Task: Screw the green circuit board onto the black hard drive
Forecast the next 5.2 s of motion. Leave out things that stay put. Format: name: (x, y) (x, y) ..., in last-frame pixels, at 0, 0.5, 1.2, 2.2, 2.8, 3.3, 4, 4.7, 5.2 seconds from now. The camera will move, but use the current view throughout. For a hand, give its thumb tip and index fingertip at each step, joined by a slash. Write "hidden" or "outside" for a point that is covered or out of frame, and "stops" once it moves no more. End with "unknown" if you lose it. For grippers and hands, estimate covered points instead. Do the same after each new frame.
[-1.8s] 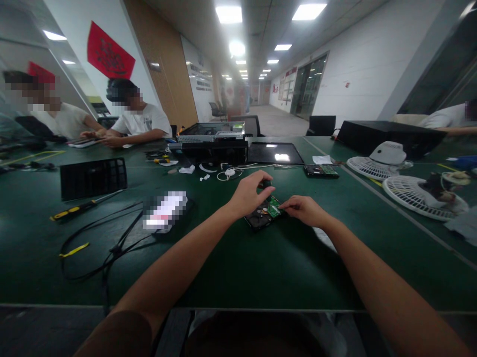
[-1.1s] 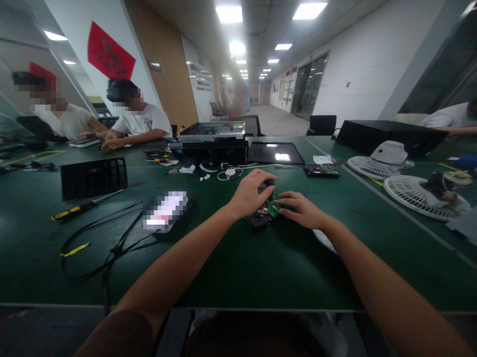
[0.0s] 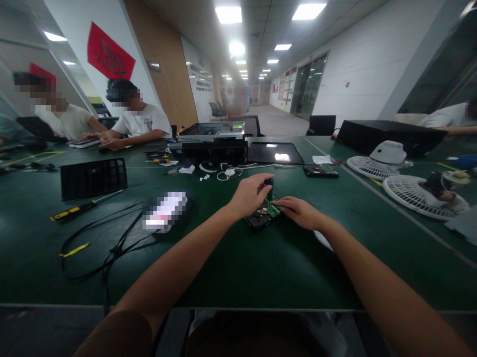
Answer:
left hand: (270, 186)/(277, 176) (275, 187)/(278, 179) (278, 191)/(282, 182) (275, 189)/(276, 182) (275, 191)/(279, 185) (280, 196)/(274, 186) (279, 191)/(272, 183) (270, 185)/(277, 179) (273, 186)/(273, 181)

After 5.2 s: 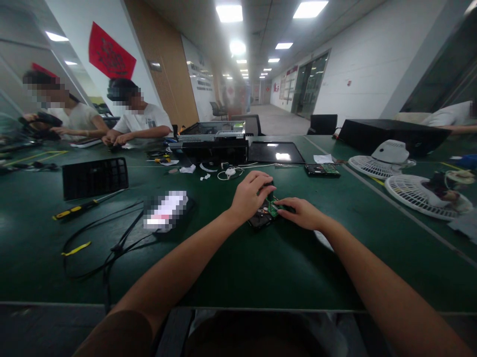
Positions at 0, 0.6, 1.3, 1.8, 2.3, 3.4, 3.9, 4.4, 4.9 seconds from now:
green-handled screwdriver: (270, 189) (270, 188) (271, 187) (270, 186) (272, 188) (273, 189) (223, 197) (222, 199) (220, 201)
black hard drive: (263, 217) (263, 217) (263, 217) (263, 217) (263, 217) (263, 217) (263, 217) (263, 217) (277, 205)
green circuit board: (274, 210) (274, 210) (274, 210) (274, 210) (274, 210) (274, 210) (274, 210) (274, 210) (284, 200)
left hand: (274, 186)/(273, 181) (280, 192)/(270, 181) (270, 184)/(276, 177) (274, 187)/(274, 177) (272, 188)/(279, 177) (276, 194)/(279, 178) (229, 189)/(236, 181) (259, 194)/(252, 179) (275, 220)/(266, 188)
right hand: (278, 212)/(272, 204) (279, 212)/(273, 204) (275, 207)/(272, 206) (287, 191)/(279, 185) (346, 172)/(337, 181) (324, 178)/(318, 186) (315, 182)/(311, 191) (306, 185)/(305, 193) (299, 190)/(299, 196)

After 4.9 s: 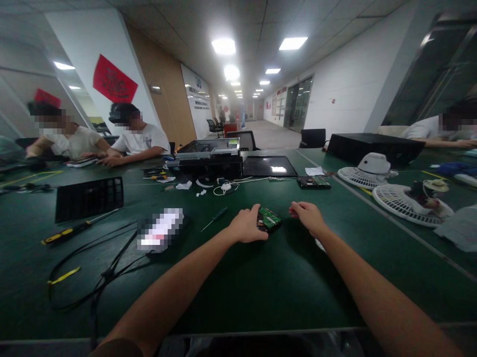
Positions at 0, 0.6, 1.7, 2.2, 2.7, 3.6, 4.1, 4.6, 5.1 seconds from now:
green-handled screwdriver: (215, 218) (215, 218) (218, 211) (232, 216) (234, 218) (262, 218) (329, 200) (321, 198) (320, 195)
black hard drive: (265, 221) (281, 210) hidden (332, 195) (283, 219) (262, 246) (260, 239) (258, 237) (253, 232)
green circuit board: (271, 217) (281, 200) hidden (316, 200) stops
left hand: (268, 235)/(259, 203) (295, 206)/(273, 201) (228, 220)/(228, 213) (234, 225)/(241, 223) (232, 225)/(240, 224) (264, 226)/(264, 207) (264, 277)/(248, 224) (265, 271)/(245, 221) (243, 255)/(240, 220)
right hand: (291, 203)/(291, 209) (290, 198)/(274, 201) unknown

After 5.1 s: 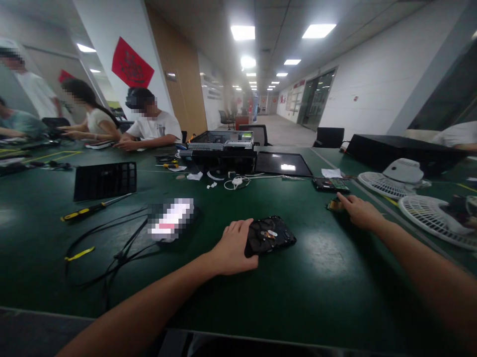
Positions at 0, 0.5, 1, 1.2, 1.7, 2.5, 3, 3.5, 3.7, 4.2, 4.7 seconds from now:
green-handled screwdriver: (342, 201) (346, 203) (355, 213) (357, 212) (290, 220) (303, 227) (300, 229) (299, 229) (299, 230) (298, 228) (294, 226)
black hard drive: (269, 235) (271, 239) (271, 241) (265, 245) (270, 254) stops
green circuit board: (335, 206) (335, 207) (340, 210) (341, 206) (274, 222) (277, 231) (276, 234) (276, 234) (276, 234) stops
left hand: (257, 258)/(255, 220) (264, 259)/(257, 218) (261, 262)/(257, 218) (252, 261)/(252, 215) (264, 216)/(265, 207) (274, 230)/(274, 229) (270, 233)/(272, 227) (266, 236)/(271, 227) (266, 237)/(271, 229) (265, 237)/(270, 228) (268, 240)/(272, 233)
right hand: (352, 214)/(337, 195) (352, 213)/(342, 195) (359, 220)/(348, 204) (358, 217)/(349, 200) (293, 222)/(278, 209) (290, 226)/(281, 211) (280, 236)/(280, 234) (280, 235)/(281, 230) stops

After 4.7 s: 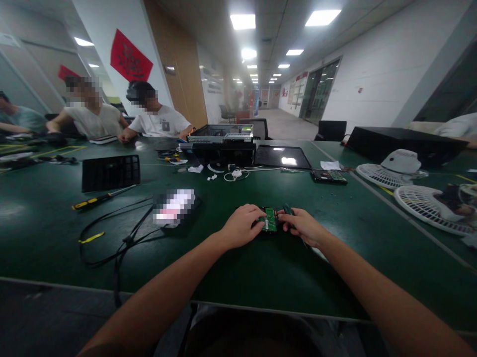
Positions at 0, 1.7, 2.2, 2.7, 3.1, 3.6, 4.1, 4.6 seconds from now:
green-handled screwdriver: (289, 211) (339, 199) (342, 198) (338, 197) (304, 191) (292, 201) stops
left hand: (263, 223)/(268, 217) (273, 236)/(273, 224) (270, 235)/(275, 221) (269, 234)/(277, 223) (270, 236)/(279, 227) (275, 240)/(278, 228) (275, 235)/(276, 231) (274, 233)/(274, 232)
right hand: (278, 217)/(278, 214) (335, 201)/(340, 199) (337, 201)/(340, 203) (335, 199)/(337, 201) (299, 193)/(301, 196) (288, 203)/(287, 205) stops

